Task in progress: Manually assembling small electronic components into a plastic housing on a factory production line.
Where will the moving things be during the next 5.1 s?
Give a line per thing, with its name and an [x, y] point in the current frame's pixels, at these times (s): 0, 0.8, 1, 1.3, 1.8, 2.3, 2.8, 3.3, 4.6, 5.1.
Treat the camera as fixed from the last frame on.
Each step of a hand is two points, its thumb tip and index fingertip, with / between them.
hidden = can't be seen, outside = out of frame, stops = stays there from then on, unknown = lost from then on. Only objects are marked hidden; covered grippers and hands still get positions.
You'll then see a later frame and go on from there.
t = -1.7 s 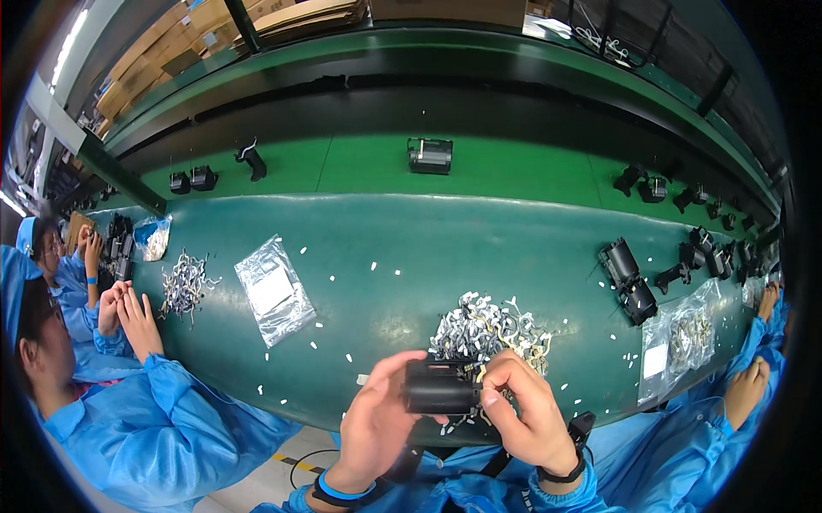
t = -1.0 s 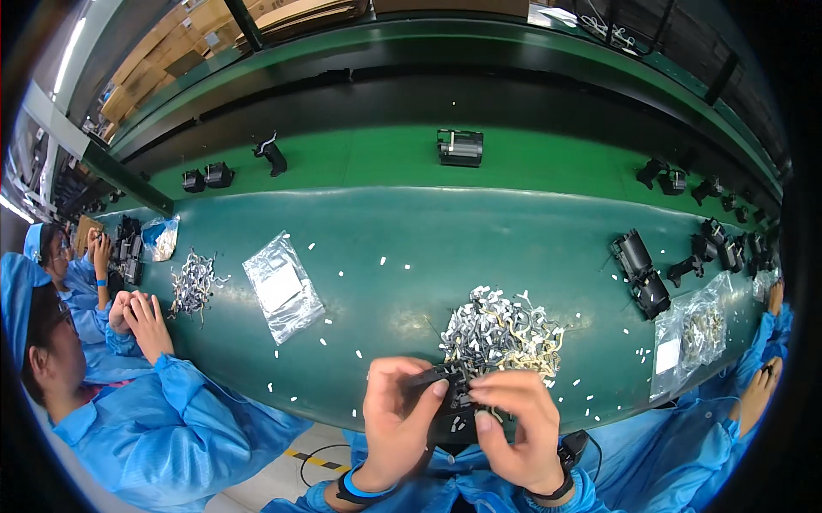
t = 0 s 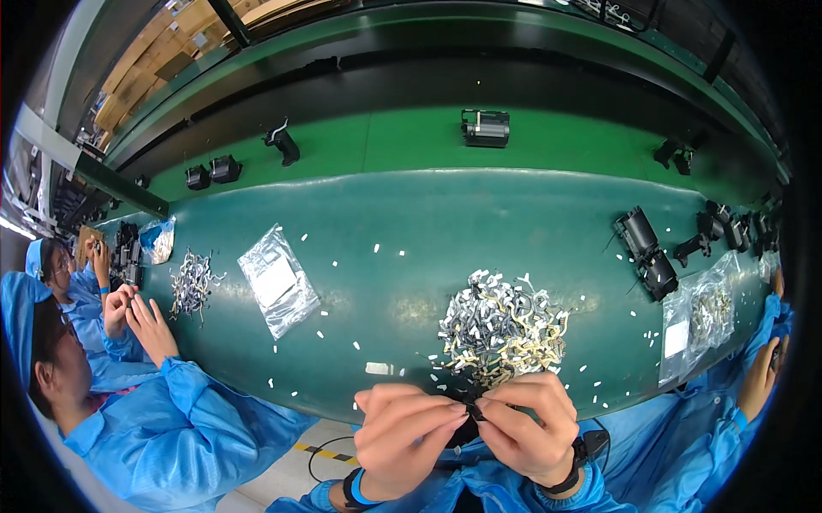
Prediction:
black plastic housing: [462, 413] [468, 408] [467, 384] [479, 390] [483, 395] [484, 396] [486, 393] [480, 395] [446, 373] [445, 371]
thin yellowish flex cable: hidden hidden [488, 397] [488, 395] [496, 399] [498, 403] [501, 395] [501, 402] [449, 382] [444, 376]
left hand: [463, 418]/[459, 406] [460, 420]/[462, 402] [453, 414]/[451, 404] [453, 414]/[455, 400] [459, 413]/[459, 398] [458, 417]/[460, 394] [462, 413]/[464, 395] [453, 422]/[455, 408] [448, 430]/[455, 413] [445, 422]/[454, 409]
right hand: [484, 416]/[482, 407] [479, 422]/[480, 414] [473, 436]/[510, 399] [480, 418]/[489, 370] [484, 416]/[516, 345] [481, 420]/[521, 353] [482, 413]/[521, 352] [482, 423]/[520, 358] [476, 413]/[488, 404] [474, 410]/[480, 401]

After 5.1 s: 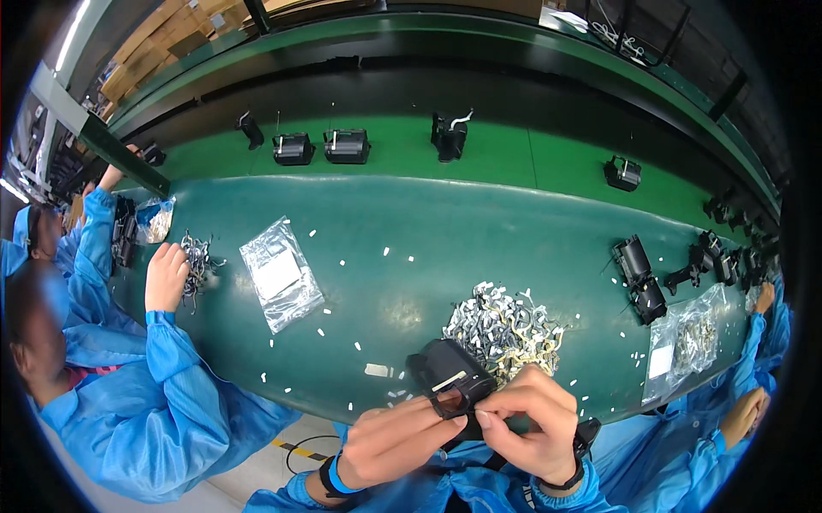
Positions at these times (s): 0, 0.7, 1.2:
left hand: [446, 426]/[458, 412] [452, 406]/[457, 404] [449, 409]/[449, 401]
right hand: [476, 414]/[485, 406] [483, 398]/[491, 389] [477, 421]/[472, 403]

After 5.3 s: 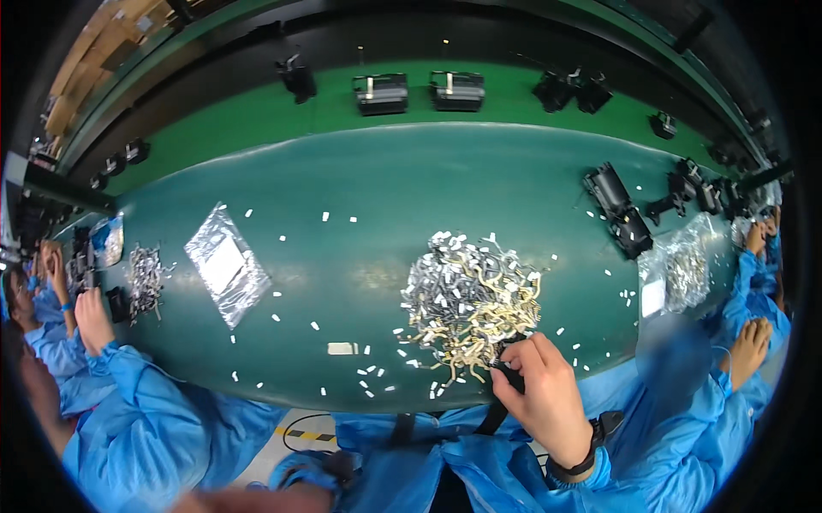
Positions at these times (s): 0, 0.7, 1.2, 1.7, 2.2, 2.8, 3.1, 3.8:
thin yellowish flex cable: hidden hidden hidden hidden [466, 333] [472, 335] [464, 340] [456, 348]
left hand: outside [455, 368]/[462, 349] [420, 329]/[412, 298] [435, 333]/[428, 305] [455, 347]/[452, 330] [455, 347]/[454, 333] [453, 350]/[447, 337] [438, 372]/[432, 344]
right hand: [501, 379]/[511, 367] [507, 354]/[514, 349] [496, 322]/[502, 303] [489, 322]/[495, 311] [473, 342]/[476, 331] [470, 350]/[479, 342] [466, 351]/[474, 345] [467, 355]/[466, 350]

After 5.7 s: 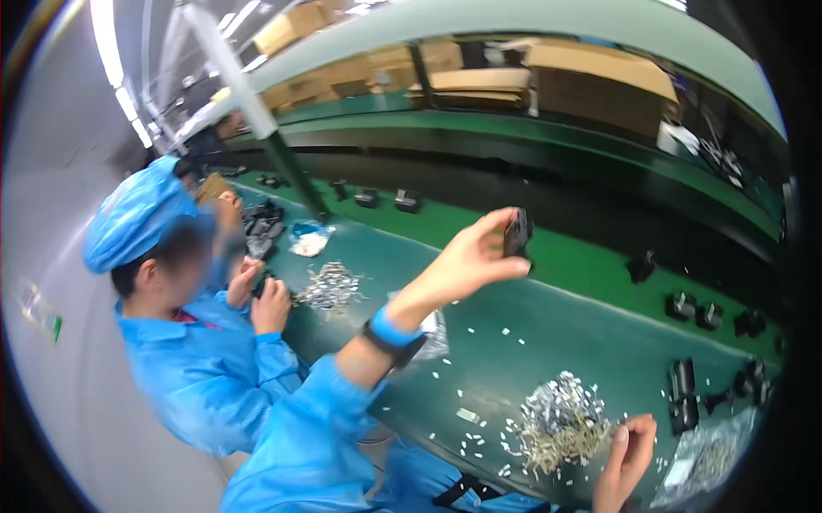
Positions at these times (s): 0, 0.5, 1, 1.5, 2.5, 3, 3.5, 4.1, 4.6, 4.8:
black plastic housing: [518, 240] [525, 427] [525, 428] [529, 424] [507, 424] [530, 412] [533, 422] stops
thin yellowish flex cable: [616, 425] [585, 464] [577, 460] [558, 449] [555, 434] [553, 428] [556, 448] [549, 445] [553, 444] [554, 457]
left hand: [512, 272]/[504, 213] [471, 420]/[524, 391] [506, 422]/[519, 398] [519, 429]/[523, 392] [522, 424]/[532, 391] [506, 412]/[522, 390] [511, 416]/[526, 397] stops
right hand: [617, 429]/[619, 429] [603, 465]/[608, 462] [575, 463]/[586, 458] [559, 453]/[568, 447] [572, 441]/[572, 440] [558, 434]/[564, 428] [560, 454]/[567, 449] [551, 449]/[560, 440] [554, 451]/[559, 442] [553, 456]/[556, 442]

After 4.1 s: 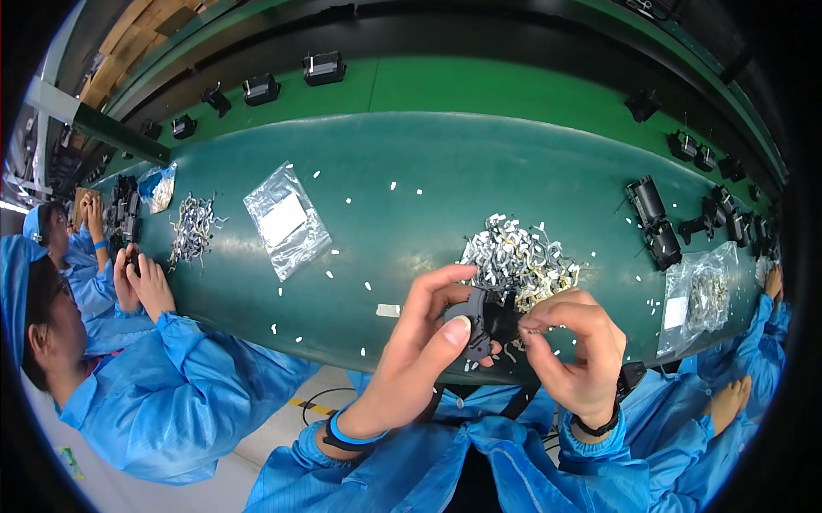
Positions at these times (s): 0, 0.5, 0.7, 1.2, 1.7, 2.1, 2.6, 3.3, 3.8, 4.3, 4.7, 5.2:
black plastic housing: [482, 321] [482, 319] [485, 319] [480, 315] [480, 315] [472, 306] [467, 326] [467, 329] [465, 329] [479, 351] [486, 346] [488, 346]
thin yellowish flex cable: [524, 330] [529, 325] [536, 342] [529, 326] [536, 325] [517, 311] [513, 322] [508, 339] [509, 333] [504, 346] [493, 352] [495, 353]
left hand: [458, 313]/[469, 267] [455, 311]/[469, 268] [456, 311]/[470, 268] [451, 307]/[468, 267] [449, 305]/[467, 266] [420, 294]/[459, 264] [467, 317]/[459, 302] [483, 320]/[470, 303] [478, 323]/[463, 308] [484, 381]/[433, 327] [481, 366]/[479, 351] [474, 356]/[475, 342]
right hand: [527, 332]/[537, 321] [532, 332]/[536, 322] [533, 339]/[531, 323] [533, 334]/[533, 323] [534, 326]/[536, 313] [514, 326]/[523, 297] [518, 343]/[521, 344] [512, 343]/[520, 338] [514, 337]/[520, 327] [502, 355]/[513, 338] [502, 361]/[505, 344] [496, 364]/[504, 347]

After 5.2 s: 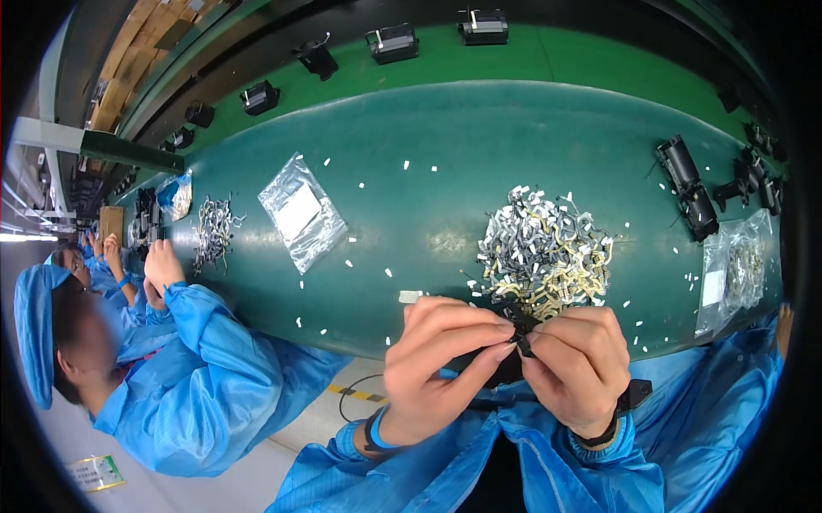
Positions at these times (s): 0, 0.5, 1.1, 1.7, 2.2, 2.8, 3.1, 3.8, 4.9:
black plastic housing: [514, 333] [513, 337] [522, 342] [522, 343] [516, 325] [502, 315] [516, 319] [482, 291] [491, 283]
thin yellowish flex cable: [521, 341] hidden hidden [524, 354] [541, 342] [526, 342] [535, 346] [496, 299] [504, 289]
left hand: [500, 344]/[498, 330] [496, 344]/[494, 331] [503, 352]/[504, 327] [505, 350]/[510, 337] [501, 358]/[494, 345] [486, 364]/[492, 348] [496, 360]/[492, 341] [485, 355]/[496, 335] [492, 353]/[506, 325]
right hand: [524, 352]/[530, 334] [528, 353]/[529, 335] [532, 361]/[532, 344] [529, 361]/[530, 346] [530, 367]/[549, 347] [542, 349]/[559, 326] [544, 357]/[557, 347] [527, 338]/[532, 324] [529, 332]/[538, 315]

